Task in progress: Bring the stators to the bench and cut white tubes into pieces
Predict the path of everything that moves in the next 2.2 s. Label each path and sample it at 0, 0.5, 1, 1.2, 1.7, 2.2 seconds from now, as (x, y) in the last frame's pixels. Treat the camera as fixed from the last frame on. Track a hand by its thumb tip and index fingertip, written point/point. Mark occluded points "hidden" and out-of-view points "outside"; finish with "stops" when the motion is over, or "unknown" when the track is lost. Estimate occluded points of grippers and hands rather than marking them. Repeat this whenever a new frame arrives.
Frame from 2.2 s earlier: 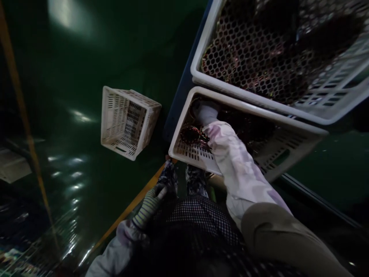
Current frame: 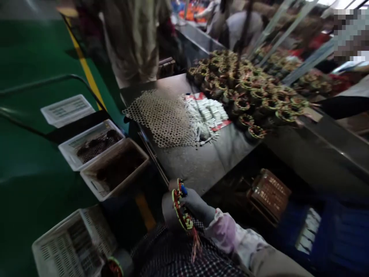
copper-wound stator: hidden (266, 140) (265, 128) (265, 128) (263, 128) hidden
copper-wound stator: hidden (270, 118) (253, 115) (254, 115) (252, 115) hidden
copper-wound stator: hidden hidden (237, 147) (250, 115) (249, 96) hidden
copper-wound stator: hidden hidden (223, 139) (237, 99) (241, 83) hidden
blue-handled snips: hidden (266, 128) (255, 122) (256, 122) (256, 123) (230, 148)

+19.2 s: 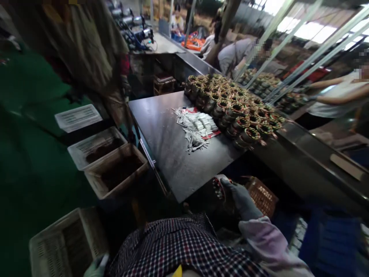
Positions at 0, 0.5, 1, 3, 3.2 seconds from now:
copper-wound stator: (225, 192) (233, 138) (238, 104) (239, 108) (239, 108)
pile of loose white tube pieces: (191, 135) (191, 135) (191, 135) (191, 135) (187, 127)

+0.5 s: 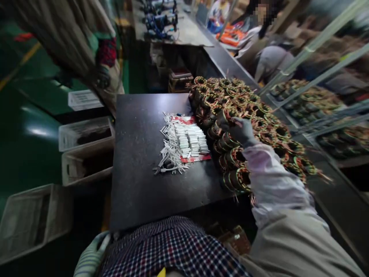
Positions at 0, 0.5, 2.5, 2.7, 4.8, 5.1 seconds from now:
copper-wound stator: (208, 178) (240, 131) (240, 136) stops
left hand: (105, 237)/(108, 236) (127, 225)/(126, 223) (190, 161)/(192, 162) (182, 153)/(182, 151) unknown

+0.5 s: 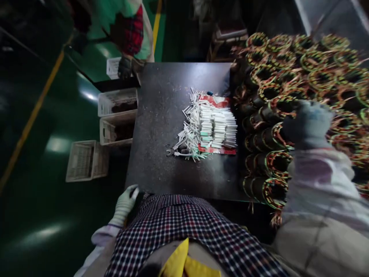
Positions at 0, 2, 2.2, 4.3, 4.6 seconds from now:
copper-wound stator: (297, 127) (293, 134) stops
left hand: (136, 188)/(137, 185) (208, 148)/(209, 151) (200, 139)/(201, 136) unknown
right hand: (276, 112)/(276, 114) (232, 151)/(232, 151) unknown

